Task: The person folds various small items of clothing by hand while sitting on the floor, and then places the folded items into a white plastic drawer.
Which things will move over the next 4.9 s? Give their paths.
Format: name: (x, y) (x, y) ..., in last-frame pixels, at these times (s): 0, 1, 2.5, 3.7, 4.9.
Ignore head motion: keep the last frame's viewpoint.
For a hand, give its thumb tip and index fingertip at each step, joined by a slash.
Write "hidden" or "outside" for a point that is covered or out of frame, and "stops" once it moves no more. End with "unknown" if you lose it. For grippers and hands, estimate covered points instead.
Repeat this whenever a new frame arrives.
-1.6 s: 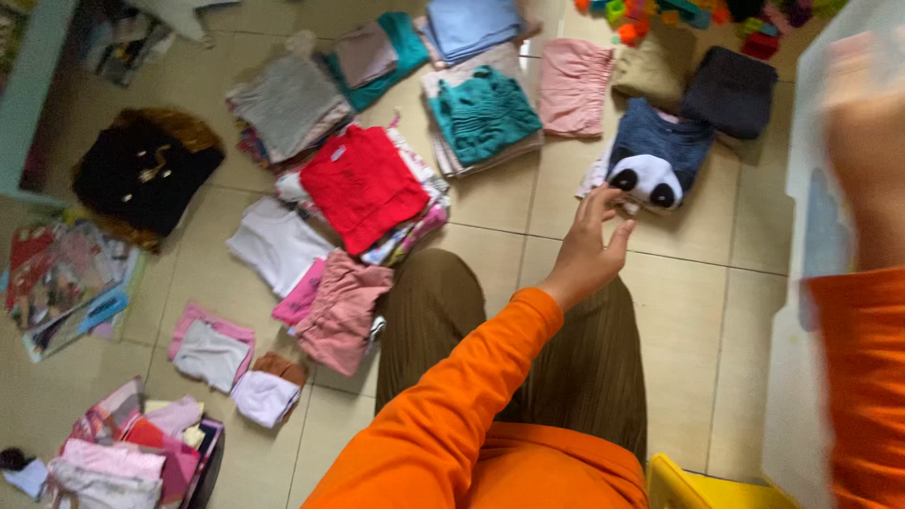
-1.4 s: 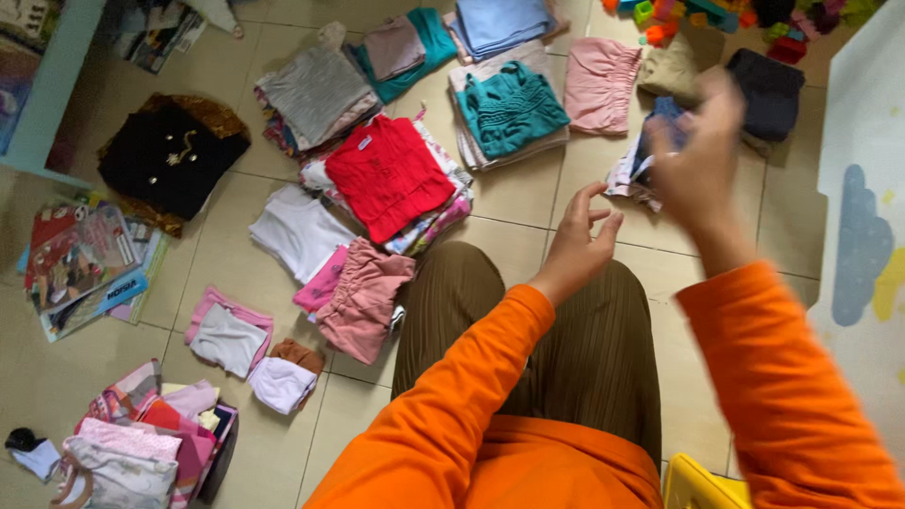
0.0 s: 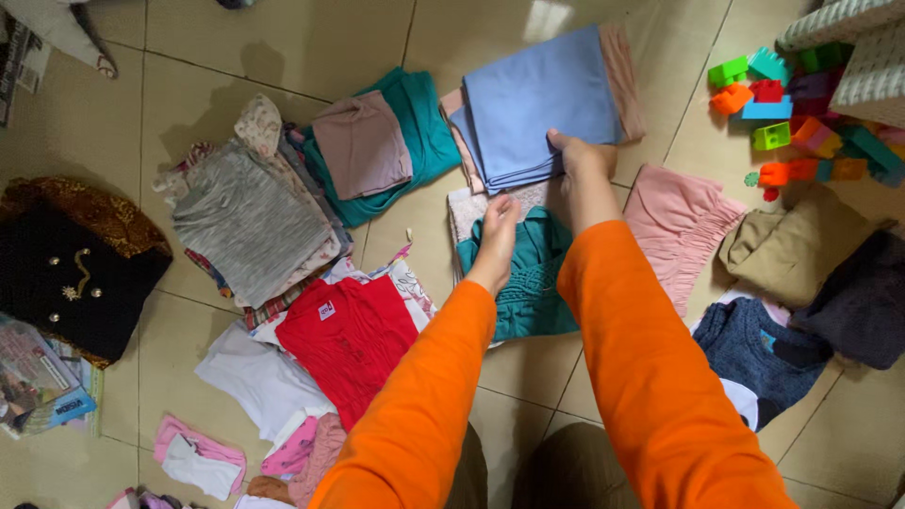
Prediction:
light blue cloth: (540, 106) (623, 327) (588, 459) (573, 428) (688, 508)
peach cloth: (622, 85) (720, 264) outside stops
left hand: (515, 203)/(512, 197) (459, 279)/(528, 262) (518, 435)/(539, 420) (559, 383)/(528, 371) (542, 413)/(523, 389)
right hand: (553, 134)/(585, 147) (653, 327)/(667, 274) (554, 471)/(556, 435) (597, 374)/(627, 369) (656, 490)/(664, 456)

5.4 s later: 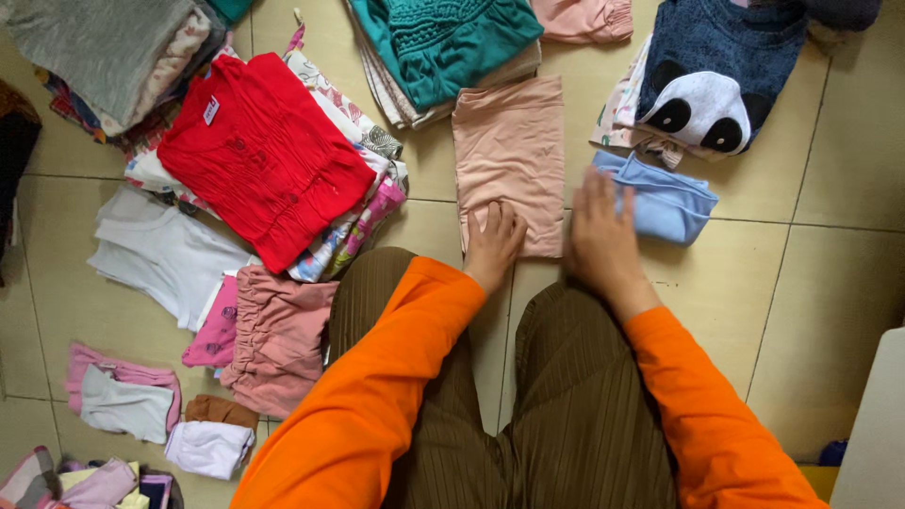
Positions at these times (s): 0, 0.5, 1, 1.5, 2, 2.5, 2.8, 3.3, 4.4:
light blue cloth: (656, 198) (656, 198) (656, 198) (656, 198) (656, 198) (656, 198) (656, 198) hidden (653, 222)
peach cloth: (511, 164) (509, 157) (505, 154) (503, 163) (513, 150) (508, 180) (645, 216) (678, 201) (702, 203)
left hand: (512, 239)/(518, 214) (481, 220)/(484, 204) (467, 178)/(460, 175) (461, 177)/(447, 176) (487, 152)/(460, 133) (480, 173)/(468, 170) (599, 214)/(587, 192) (643, 189)/(604, 170) (631, 208)/(612, 195)
right hand: (569, 234)/(580, 187) (555, 230)/(543, 211) (530, 184)/(542, 171) (543, 216)/(541, 185) (547, 156)/(572, 151) (523, 177)/(551, 178) (654, 212)/(669, 203) (685, 192)/(712, 189) (713, 224)/(711, 216)

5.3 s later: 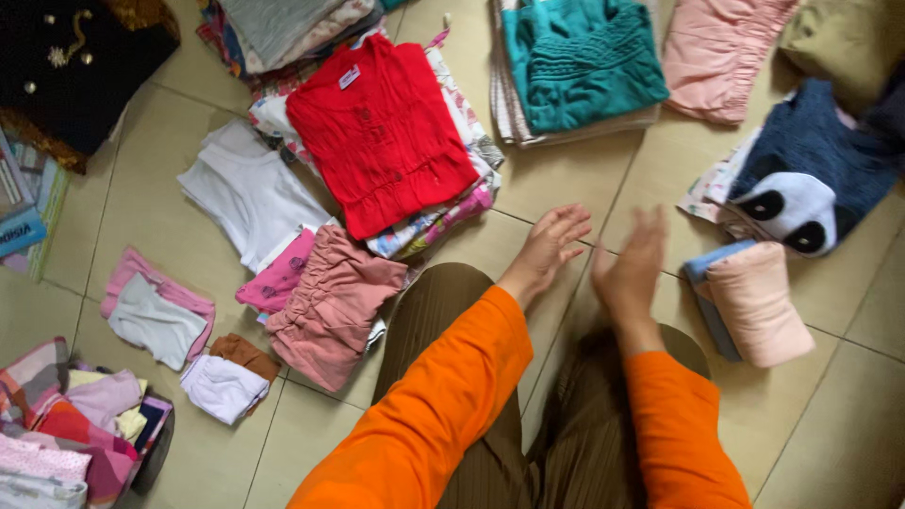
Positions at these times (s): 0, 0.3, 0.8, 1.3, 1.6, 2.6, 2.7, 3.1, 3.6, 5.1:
red buttoned top: (382, 133) (382, 133) (382, 133) (382, 133) (382, 133) (374, 127) (367, 117) (366, 116) (367, 129) (522, 200)
dark floral top: hidden hidden hidden hidden hidden hidden (315, 136) (358, 148) stops
left hand: (575, 212)/(579, 211) (585, 237)/(559, 226) (581, 216)/(547, 197) (536, 178)/(494, 160) (459, 154)/(456, 149) (404, 184)/(407, 146) (386, 164)/(389, 141) (356, 134)/(371, 150) (400, 184)/(399, 142) (462, 189)/(457, 171)
right hand: (599, 252)/(639, 211) (540, 266)/(566, 216) (518, 237)/(539, 204) (519, 230)/(557, 186) (514, 265)/(565, 177) (519, 265)/(567, 174) (518, 265)/(567, 175) (519, 266)/(568, 172) (532, 271)/(575, 178) (593, 240)/(626, 225)

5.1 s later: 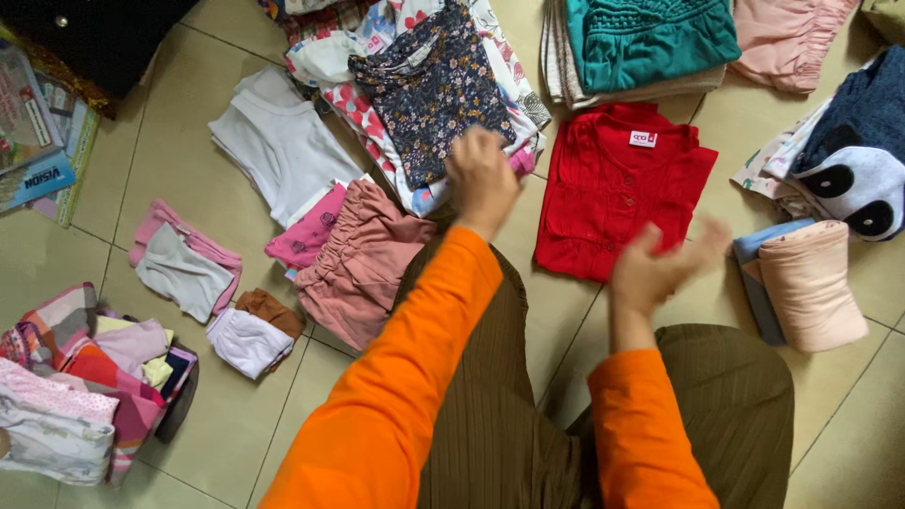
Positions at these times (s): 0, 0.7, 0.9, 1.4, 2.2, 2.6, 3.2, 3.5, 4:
dark floral top: (431, 96) (390, 54) (335, 45) (306, 71) (345, 92) stops
white shirt with red and blue flowers: (424, 191) (446, 90) (420, 79) (574, 46) (649, 190) (649, 190) (645, 183) (733, 113) (733, 113)
yellow and pink floral dress with striped bodice: (520, 160) (520, 160) (520, 160) (520, 160) (452, 121) (455, 65) outside (699, 131) (669, 200)
left hand: (504, 163)/(499, 142) (396, 106)/(400, 118) (328, 74)/(337, 75) (364, 129)/(353, 79) (474, 184)/(475, 132) (451, 119)/(448, 82) (544, 33)/outside (665, 188)/(694, 155) (611, 232)/(583, 200)
right hand: (650, 229)/(692, 215) (445, 133)/(462, 136) (437, 110)/(449, 94) (658, 27)/outside (662, 268)/(731, 289) (588, 216)/(642, 175) (584, 172)/(588, 143) (813, 162)/(739, 133) (665, 241)/(677, 223)

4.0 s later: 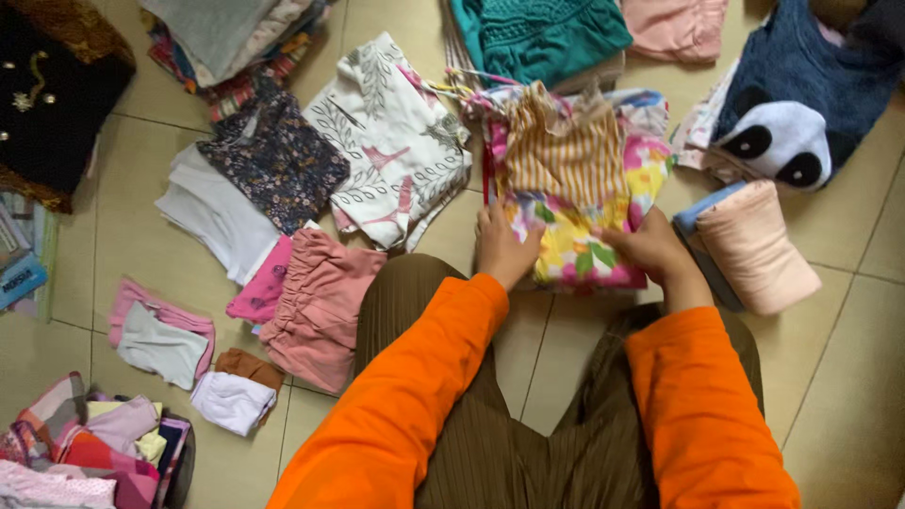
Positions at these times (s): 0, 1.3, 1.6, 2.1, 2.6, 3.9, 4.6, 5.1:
yellow and pink floral dress with striped bodice: (577, 191) (481, 118) stops
white leaf-print garment: (392, 144) (388, 102) (563, 121) (573, 188) (570, 170) (560, 142) stops
left hand: (543, 229)/(511, 203) (352, 158)/(377, 155) (486, 199)/(490, 185) (520, 223)/(507, 210) (462, 172)/(489, 174) (552, 209)/(550, 173) stops
right hand: (593, 228)/(604, 206) (409, 122)/(424, 94) (595, 214)/(611, 184) (594, 241)/(613, 225) (613, 228)/(604, 215) (555, 190)/(579, 147) stops

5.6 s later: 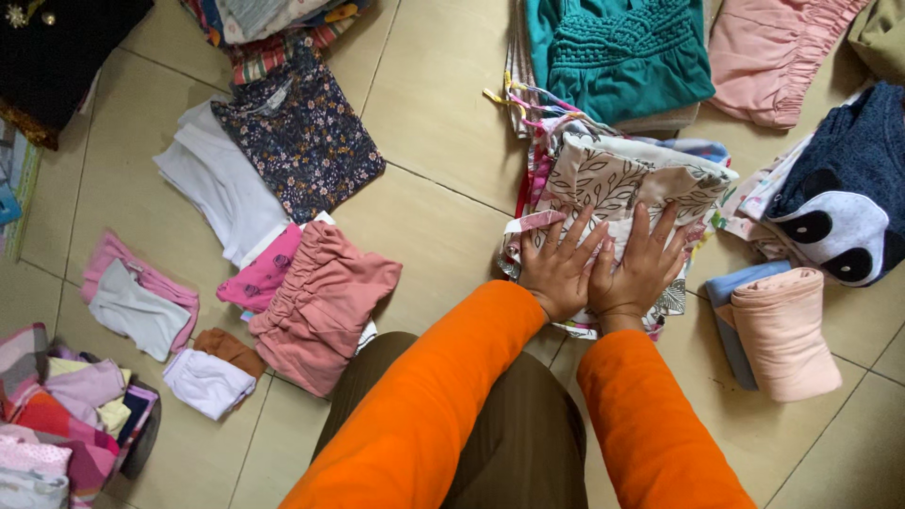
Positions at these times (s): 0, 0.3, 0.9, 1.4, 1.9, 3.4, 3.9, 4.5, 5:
stack of folded clothes with gray top: (276, 25) (276, 25) (276, 25) (276, 25) (276, 25) (250, 8) (296, 57) (296, 94) (305, 92)
left hand: (595, 263)/(604, 225) (595, 263)/(606, 224) (597, 263)/(608, 226) (598, 263)/(608, 224) (599, 264)/(610, 226) (260, 53)/(260, 80) (290, 51)/(280, 61) (356, 181)/(344, 171) (357, 172)/(321, 166)

